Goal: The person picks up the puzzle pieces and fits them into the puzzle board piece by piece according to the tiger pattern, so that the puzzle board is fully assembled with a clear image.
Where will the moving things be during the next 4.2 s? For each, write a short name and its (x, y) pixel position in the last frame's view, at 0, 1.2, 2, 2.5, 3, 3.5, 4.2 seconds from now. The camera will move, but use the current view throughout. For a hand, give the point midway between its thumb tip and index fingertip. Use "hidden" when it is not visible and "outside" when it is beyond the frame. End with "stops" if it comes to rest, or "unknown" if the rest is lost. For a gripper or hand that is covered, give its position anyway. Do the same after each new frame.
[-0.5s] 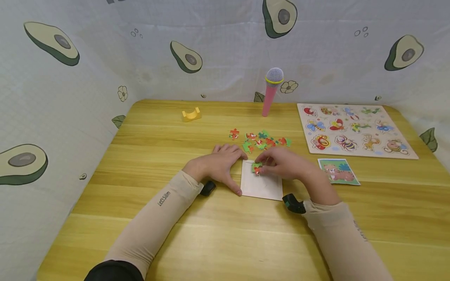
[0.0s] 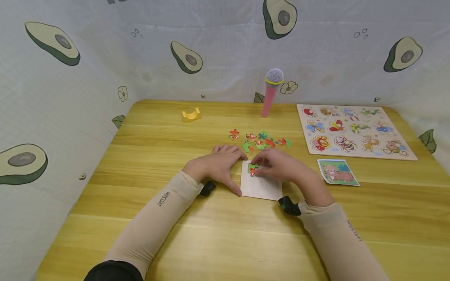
left hand: (254, 177) (254, 177) (254, 177) (254, 177) (252, 174) (252, 174) (252, 150)
right hand: (262, 170) (260, 169) (263, 169) (277, 172) (278, 175) stops

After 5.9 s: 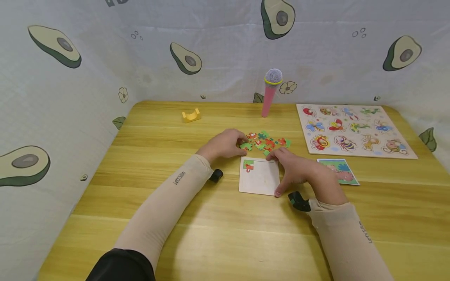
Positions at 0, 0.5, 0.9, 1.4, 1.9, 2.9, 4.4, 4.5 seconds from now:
light green edge puzzle piece: (247, 146) (253, 152) (256, 160) (259, 163) stops
left hand: (257, 147) (263, 154) (265, 162) (267, 166) (269, 166) (268, 164) (259, 161) (258, 161)

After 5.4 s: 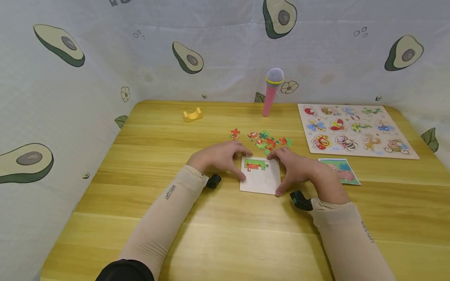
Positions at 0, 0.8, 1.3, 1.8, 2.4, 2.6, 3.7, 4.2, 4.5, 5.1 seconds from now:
right hand: (279, 175) (292, 163) (286, 156) (291, 148) (293, 146) (293, 147) (280, 149) (273, 145) (271, 143) (274, 137)

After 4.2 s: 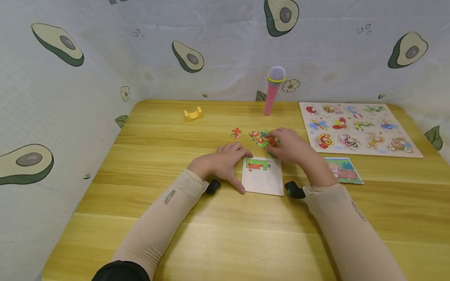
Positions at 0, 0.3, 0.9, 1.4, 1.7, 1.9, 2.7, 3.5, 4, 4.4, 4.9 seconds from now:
green puzzle piece with teal leaves: (264, 133) (264, 133) (266, 134) (265, 134) (267, 132) (269, 132) (274, 159) (272, 166) stops
right hand: (274, 144) (273, 143) (275, 136) (275, 135) (276, 134) (278, 133) (283, 161) (281, 168) stops

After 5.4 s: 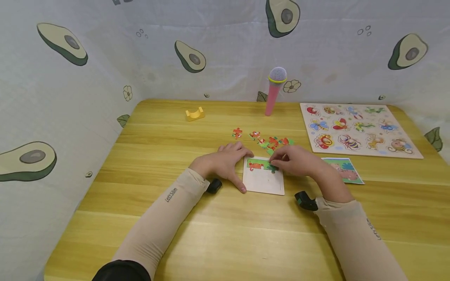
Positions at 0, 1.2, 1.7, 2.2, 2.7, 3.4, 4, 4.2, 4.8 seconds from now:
orange and white tiger puzzle piece: (255, 134) (255, 134) (255, 134) (255, 134) (255, 134) (256, 136) (251, 140) (253, 145) (255, 165)
left hand: (260, 174) (259, 174) (260, 173) (257, 146) (262, 137) (263, 139) (258, 142) (260, 148) (260, 167)

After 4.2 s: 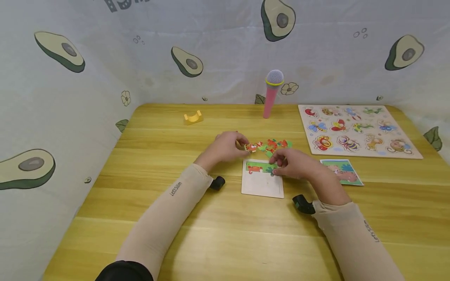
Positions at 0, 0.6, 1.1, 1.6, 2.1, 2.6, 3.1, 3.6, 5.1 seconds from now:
orange and white tiger puzzle piece: (252, 148) (254, 168) (253, 175) stops
left hand: (258, 150) (259, 170) (258, 178) (264, 179) (263, 179) (261, 178) (258, 177) stops

